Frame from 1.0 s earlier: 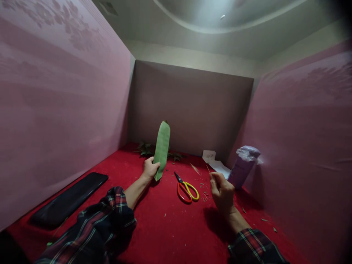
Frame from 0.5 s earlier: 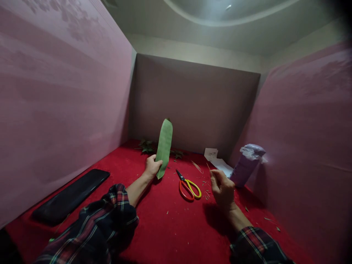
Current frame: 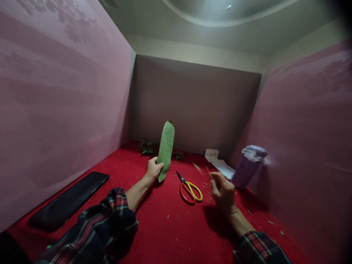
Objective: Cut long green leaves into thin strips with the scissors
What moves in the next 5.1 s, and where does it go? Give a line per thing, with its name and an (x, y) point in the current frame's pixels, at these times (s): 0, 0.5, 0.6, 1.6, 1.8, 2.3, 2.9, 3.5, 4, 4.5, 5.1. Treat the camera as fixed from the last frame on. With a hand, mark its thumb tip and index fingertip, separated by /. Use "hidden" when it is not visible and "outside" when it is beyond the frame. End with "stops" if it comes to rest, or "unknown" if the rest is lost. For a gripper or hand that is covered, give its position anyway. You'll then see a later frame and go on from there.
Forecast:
long green leaf: (166, 150) (166, 149) (166, 150) (166, 150) (166, 150) (166, 149) (171, 152) (168, 151) (170, 149) (172, 150) (178, 151)
thin wooden toothpick: (208, 171) (208, 172) (208, 172) (207, 173) (207, 173) (205, 174) (190, 175) (175, 173) (175, 176) stops
left hand: (164, 164)/(164, 160) (164, 164)/(164, 161) (164, 164)/(165, 161) (164, 164)/(164, 161) (164, 164)/(164, 161) (165, 165)/(165, 161) (170, 166)/(169, 162) (170, 164)/(168, 161) (171, 165)/(170, 162) (173, 165)/(171, 162) (175, 171)/(175, 165)
right hand: (211, 178)/(210, 178) (211, 179)/(210, 179) (210, 179)/(210, 179) (210, 180)/(210, 182) (210, 180)/(210, 181) (208, 181)/(207, 183) (195, 181)/(194, 182) (181, 178)/(178, 180) stops

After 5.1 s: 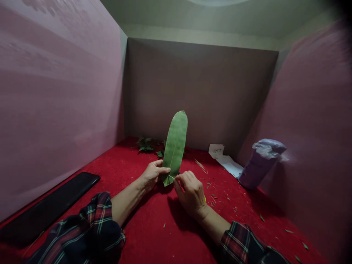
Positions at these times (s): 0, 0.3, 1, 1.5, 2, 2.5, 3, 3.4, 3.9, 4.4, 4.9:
long green leaf: (175, 147) (176, 150) (179, 156) (179, 158) (183, 156) (185, 160) stops
left hand: (172, 171)/(172, 164) (174, 171)/(174, 165) (174, 173)/(172, 170) (172, 176)/(172, 171) (173, 176)/(174, 171) (174, 177)/(174, 173) stops
right hand: (177, 179)/(177, 184) (178, 179)/(178, 183) (176, 183)/(175, 189) (178, 182)/(177, 189) (177, 183)/(176, 189) (176, 184)/(174, 189) (177, 183)/(174, 187) (177, 183)/(174, 188) (176, 184)/(173, 190) stops

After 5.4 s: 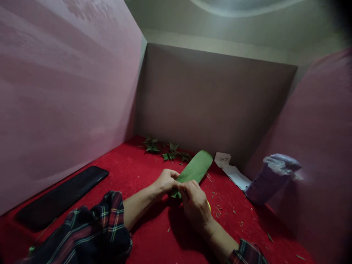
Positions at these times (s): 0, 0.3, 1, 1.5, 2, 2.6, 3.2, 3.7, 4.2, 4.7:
right hand: (183, 190)/(176, 189) (184, 193)/(179, 188) (184, 194)/(178, 191) (184, 192)/(181, 190) (187, 189)/(185, 188) (188, 189)/(186, 190) (187, 190)/(185, 191) (187, 190)/(184, 191) stops

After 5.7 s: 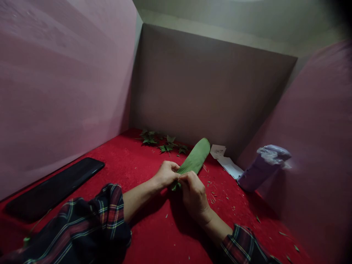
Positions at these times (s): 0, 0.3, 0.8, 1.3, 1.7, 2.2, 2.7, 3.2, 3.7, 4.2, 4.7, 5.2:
right hand: (183, 180)/(180, 184) (183, 179)/(180, 183) (181, 180)/(181, 186) (182, 180)/(181, 187) (183, 179)/(182, 185) (184, 178)/(183, 182) (185, 178)/(184, 181) (185, 176)/(185, 181) (187, 175)/(186, 180) (187, 174)/(187, 179) (187, 174)/(188, 179) (190, 172)/(191, 177)

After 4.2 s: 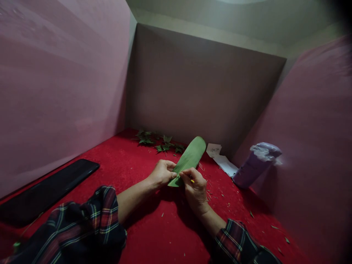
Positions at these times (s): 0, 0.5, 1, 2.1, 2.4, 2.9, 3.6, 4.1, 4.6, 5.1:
long green leaf: (190, 158) (194, 156) (194, 158) (188, 162) (184, 167) (186, 165) (184, 168) (188, 171) (186, 169) (176, 161)
thin wooden toothpick: (180, 174) (181, 173) (182, 173) (187, 170) (183, 173) (184, 172) (193, 167) (208, 162) (223, 160) (226, 162)
left hand: (181, 177)/(181, 171) (181, 179)/(181, 172) (181, 181)/(181, 172) (181, 187)/(185, 179) (184, 175)/(182, 176) (183, 175)/(180, 176) (183, 176)/(182, 177) (182, 179)/(180, 181) (169, 176)/(168, 179) (158, 168)/(158, 170)
right hand: (183, 173)/(183, 178) (183, 173)/(183, 178) (185, 171)/(186, 176) (190, 168)/(190, 173) (186, 171)/(185, 177) (187, 171)/(188, 176) (195, 165)/(196, 170) (210, 161)/(209, 164) (228, 159)/(225, 162) (232, 160)/(229, 164)

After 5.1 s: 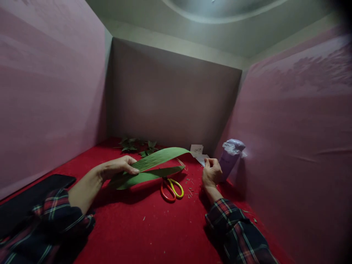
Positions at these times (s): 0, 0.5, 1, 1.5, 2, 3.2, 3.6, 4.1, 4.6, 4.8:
long green leaf: (156, 164) (157, 156) (161, 166) (160, 162) (161, 159) (161, 163) (159, 159) stops
thin wooden toothpick: (203, 161) (193, 159) (170, 169) (166, 175) (164, 177) (165, 176) (165, 176) (182, 172) (182, 177) (182, 176)
left hand: (138, 173)/(139, 175) (153, 164)/(156, 167) (159, 177)/(164, 174) (160, 175)/(163, 169) (160, 172)/(163, 168) (159, 181)/(164, 171) (158, 180)/(162, 172) (159, 177)/(160, 170) stops
right hand: (208, 158)/(206, 162) (196, 158)/(197, 161) (173, 171)/(173, 175) (171, 171)/(172, 176) (168, 172)/(171, 178) (169, 172)/(172, 176) (170, 172)/(171, 177) (184, 169)/(185, 173) (185, 178)/(185, 179) (185, 178)/(184, 179)

